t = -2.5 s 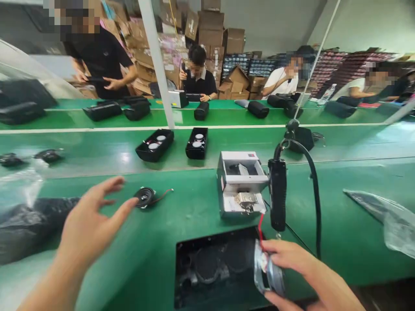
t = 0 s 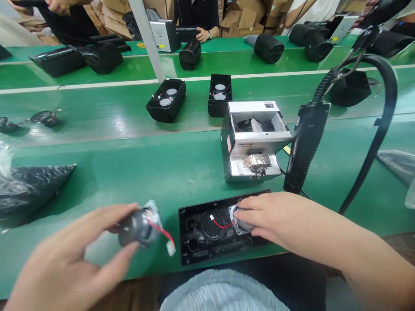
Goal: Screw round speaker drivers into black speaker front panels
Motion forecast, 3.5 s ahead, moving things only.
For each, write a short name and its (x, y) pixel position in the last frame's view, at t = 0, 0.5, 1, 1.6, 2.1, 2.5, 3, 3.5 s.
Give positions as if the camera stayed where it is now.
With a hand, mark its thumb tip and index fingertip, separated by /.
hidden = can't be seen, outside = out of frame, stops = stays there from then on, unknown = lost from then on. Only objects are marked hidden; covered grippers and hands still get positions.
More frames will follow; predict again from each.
round speaker driver with red wire: (139, 225) (217, 235) (217, 224) (216, 221) (216, 218) stops
left hand: (138, 236)/(138, 210) (209, 238)/(221, 221) (210, 233)/(222, 215) (205, 234)/(217, 222) (209, 229)/(218, 218) (211, 226)/(217, 219) (215, 222)/(218, 219) (214, 221)/(215, 222)
right hand: (253, 227)/(240, 222) (244, 223)/(248, 227) (248, 215)/(257, 226) (252, 231)/(249, 221) (251, 229)/(244, 218) (252, 228)/(243, 216) stops

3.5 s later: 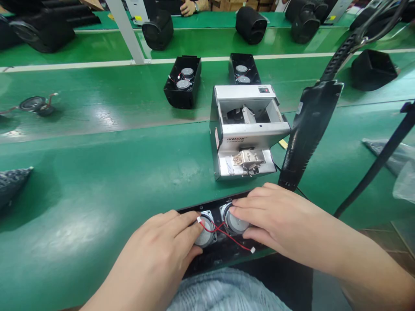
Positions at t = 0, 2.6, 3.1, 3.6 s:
black electric screwdriver: (310, 136) outside hidden hidden
black speaker front panel: (219, 235) (201, 227) (205, 229) (207, 231)
round speaker driver with red wire: (235, 219) (226, 219) stops
left hand: (199, 233)/(202, 231) (213, 227)/(225, 211) (224, 235)/(228, 211) (229, 241)/(227, 216)

